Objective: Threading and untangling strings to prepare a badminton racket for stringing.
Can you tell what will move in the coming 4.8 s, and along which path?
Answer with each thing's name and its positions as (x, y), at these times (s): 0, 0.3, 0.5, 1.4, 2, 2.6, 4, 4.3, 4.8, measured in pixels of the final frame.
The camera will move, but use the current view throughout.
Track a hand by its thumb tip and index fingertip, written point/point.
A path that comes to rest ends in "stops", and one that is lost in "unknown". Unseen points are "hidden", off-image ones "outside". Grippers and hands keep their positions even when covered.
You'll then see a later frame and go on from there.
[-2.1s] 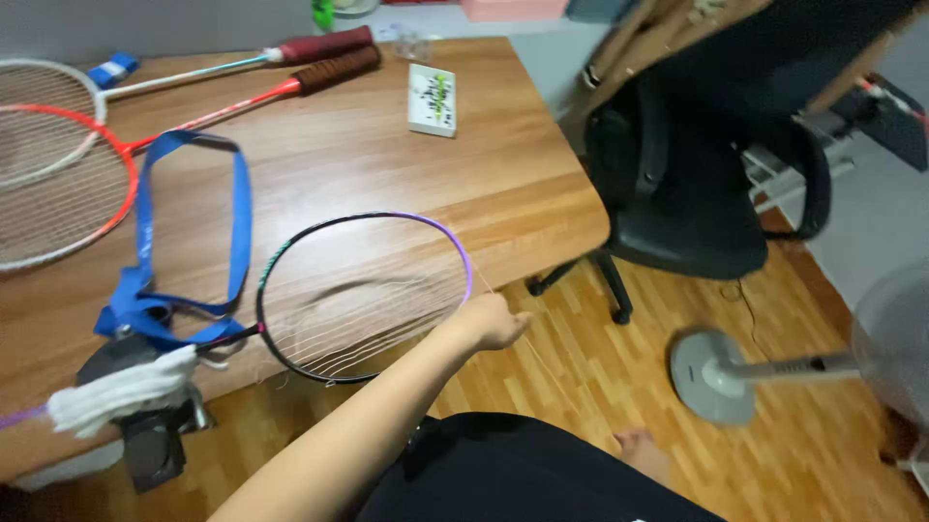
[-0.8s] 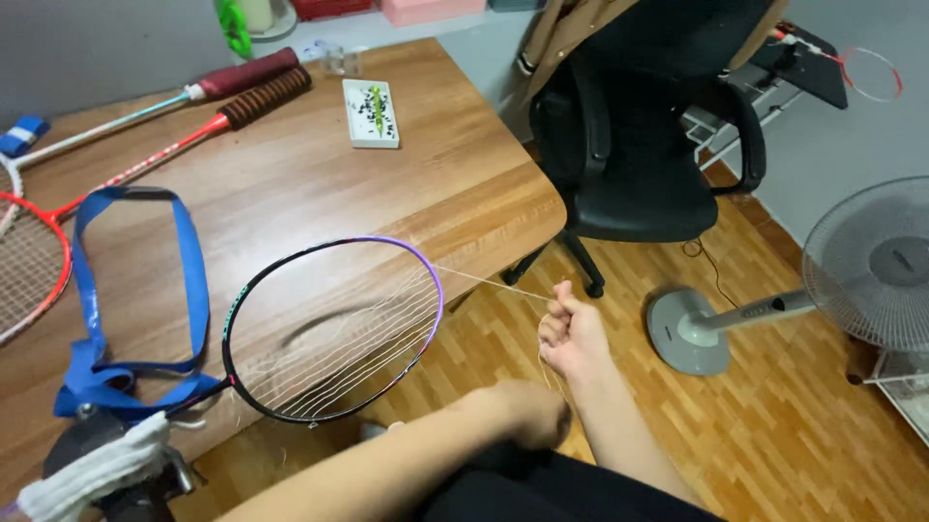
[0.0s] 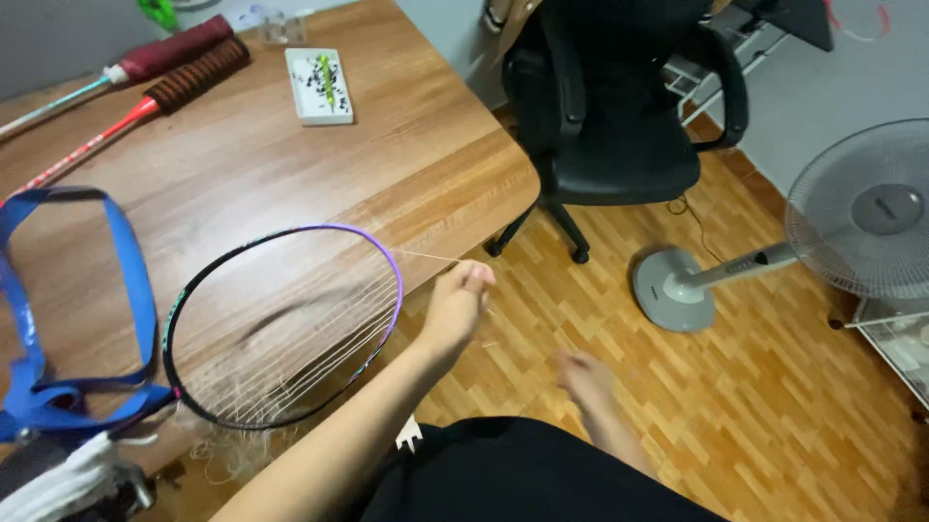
white racket string: (450, 261) (466, 296) (476, 324) (474, 316) (579, 276) (568, 229) (450, 273) (439, 271) outside
blue strap: (65, 334) (65, 334) (65, 334) (65, 334) (65, 334) (65, 334) (65, 334) (65, 334) (40, 297)
left hand: (477, 275)/(488, 280) (544, 400)/(563, 403) (519, 413)/(531, 410) (540, 422)/(556, 422) (478, 290)/(493, 286) (417, 240)/(432, 259) (368, 354)/(389, 335) (206, 371)/(172, 333) outside
right hand: (558, 356)/(557, 358) (501, 269)/(500, 282) (482, 272)/(494, 283) (501, 315)/(504, 325) (626, 269)/(622, 271) (704, 199)/(701, 205) (469, 260)/(476, 278) (466, 265)/(468, 280) (466, 267)/(469, 282)

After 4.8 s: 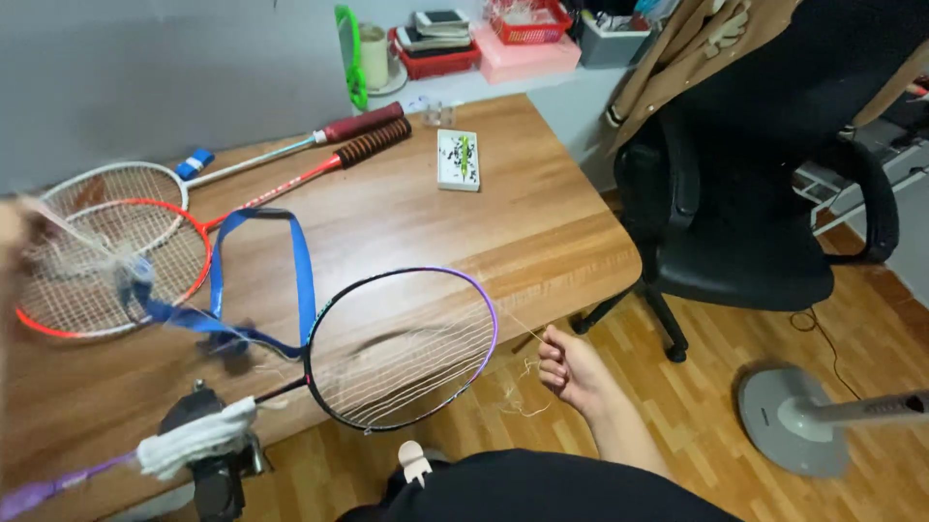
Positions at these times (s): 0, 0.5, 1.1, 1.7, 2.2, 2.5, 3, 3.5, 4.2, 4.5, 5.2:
white racket string: (102, 254) (530, 383) (568, 387) (142, 259) (199, 279) (295, 278) (310, 317) (282, 313) (259, 302) (260, 327) (322, 352)
right hand: (552, 332)/(552, 348) (556, 331)/(559, 346) (620, 339)/(623, 350) (706, 386)/(707, 390) (620, 343)/(624, 354) (391, 270)/(388, 275) (312, 322)/(320, 328) (331, 297)/(336, 301) (336, 284)/(345, 278) (359, 282)/(363, 280) (330, 358)/(329, 328)

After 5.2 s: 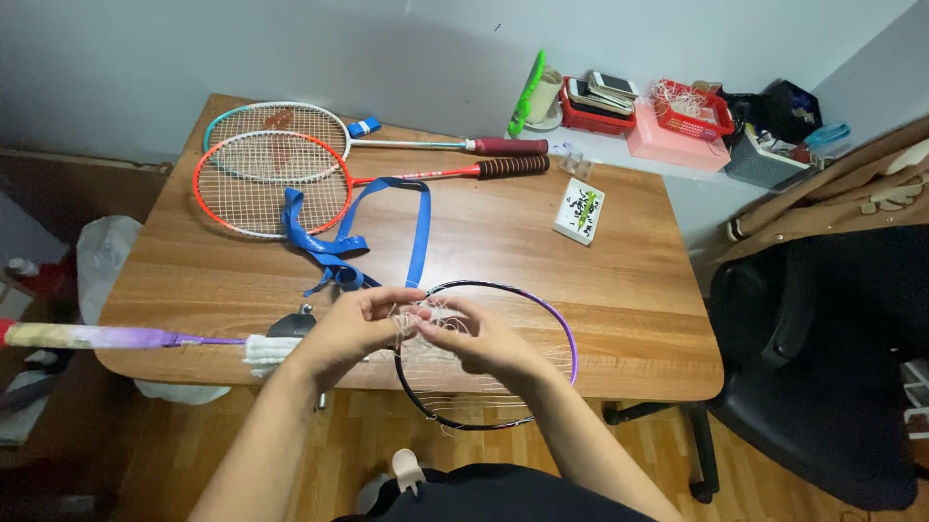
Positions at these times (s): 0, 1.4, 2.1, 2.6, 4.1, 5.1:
white racket string: (425, 322) (220, 251) (825, 477) (583, 364) (602, 409) (342, 285)
left hand: (412, 320)/(422, 296) (115, 215)/(134, 191) (336, 281)/(347, 281) (376, 309)/(390, 307) (389, 303)/(390, 289) (259, 162)/(257, 152)
right hand: (431, 330)/(435, 304) (577, 322)/(576, 342) (781, 427)/(777, 444) (582, 341)/(571, 345) (639, 405)/(638, 404) (470, 306)/(468, 299)

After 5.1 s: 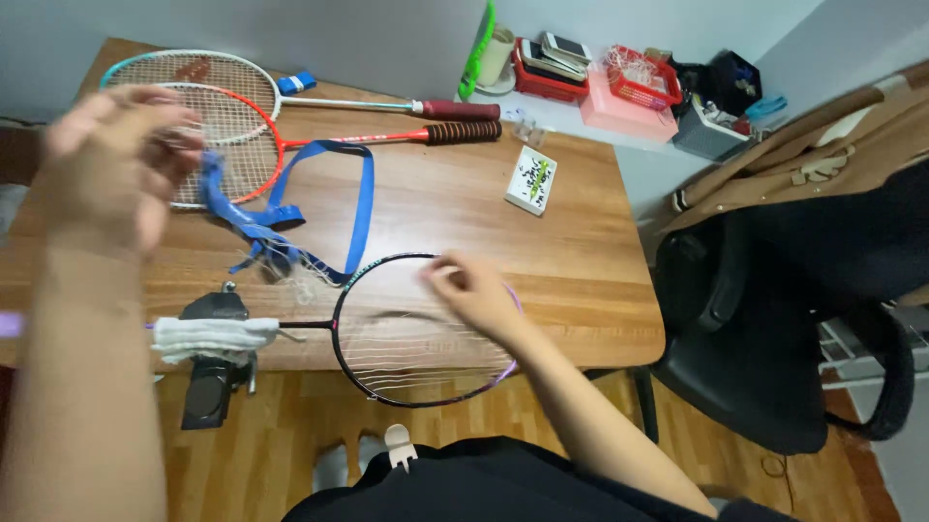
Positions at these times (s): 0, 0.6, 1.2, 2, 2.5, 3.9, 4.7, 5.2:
white racket string: (283, 258) (312, 267) (339, 262) (350, 267) (302, 273) (161, 206) (239, 205) (350, 108)
left hand: (172, 114)/(169, 102) (279, 256)/(268, 267) (338, 272)/(332, 246) (311, 284)/(311, 294) (191, 236)/(201, 229) outside (131, 88)/(137, 20) (144, 144)/(182, 142)
right hand: (428, 279)/(426, 272) (332, 270)/(342, 273) (347, 273)/(351, 274) (393, 243)/(400, 248) (420, 240)/(423, 246) (521, 176)/(510, 191) (333, 223)/(335, 217) (374, 136)/(361, 150)

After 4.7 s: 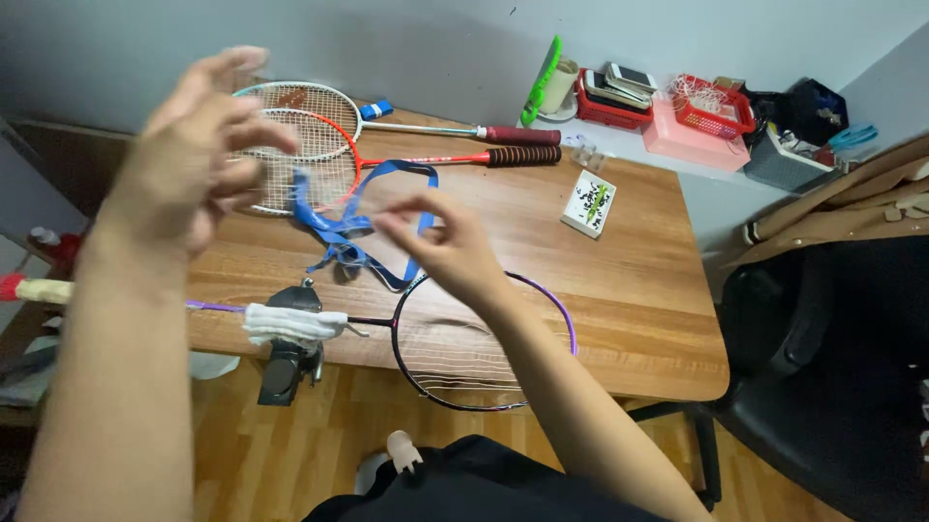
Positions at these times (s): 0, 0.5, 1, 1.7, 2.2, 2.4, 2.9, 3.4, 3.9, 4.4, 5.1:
white racket string: (312, 203) (411, 123) (381, 135) (302, 142) (302, 141) (302, 134) (492, 128) (450, 137) (412, 123) (438, 143) (421, 144)
left hand: (241, 101)/(250, 49) (242, 149)/(271, 149) (389, 177)/(400, 171) (148, 113)/(174, 123) (119, 124)/(127, 113) (85, 95)/(100, 109) (253, 171)/(265, 195) (423, 107)/(476, 137) (415, 106)/(412, 98) (450, 140)/(445, 128) (433, 134)/(424, 123)
right hand: (388, 224)/(391, 220) (430, 148)/(418, 160) (402, 175)/(390, 181) (475, 188)/(463, 190) (517, 185)/(505, 182) (518, 180)/(510, 178) (536, 139)/(517, 140) (490, 150)/(468, 157) (487, 148)/(469, 153) (471, 158)/(470, 160) (469, 165)/(461, 164)

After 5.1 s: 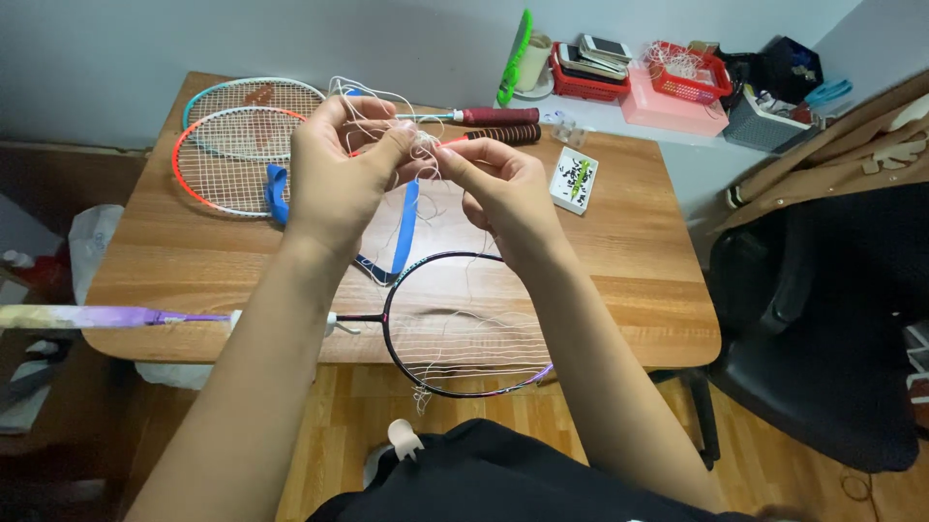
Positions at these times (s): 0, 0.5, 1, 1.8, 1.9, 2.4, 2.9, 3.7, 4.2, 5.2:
white racket string: (395, 133) (402, 147) (400, 159) (398, 159) (400, 166) (375, 140) (372, 158) (380, 190) (379, 160) (351, 164)
left hand: (406, 122)/(396, 112) (436, 180)/(420, 131) (418, 184)/(404, 145) (413, 167)/(423, 181) (414, 170)/(428, 179) (369, 141)/(390, 156) (359, 160)/(367, 176) (388, 201)/(395, 212) (358, 178)/(362, 197) (278, 160)/(303, 174)
right hand: (446, 152)/(438, 152) (450, 153)/(438, 167) (460, 166)/(466, 181) (460, 141)/(426, 167) (445, 140)/(420, 162) (490, 112)/(474, 120) (504, 114)/(486, 127) (395, 152)/(385, 161) (470, 106)/(453, 127) (529, 83)/(520, 94)

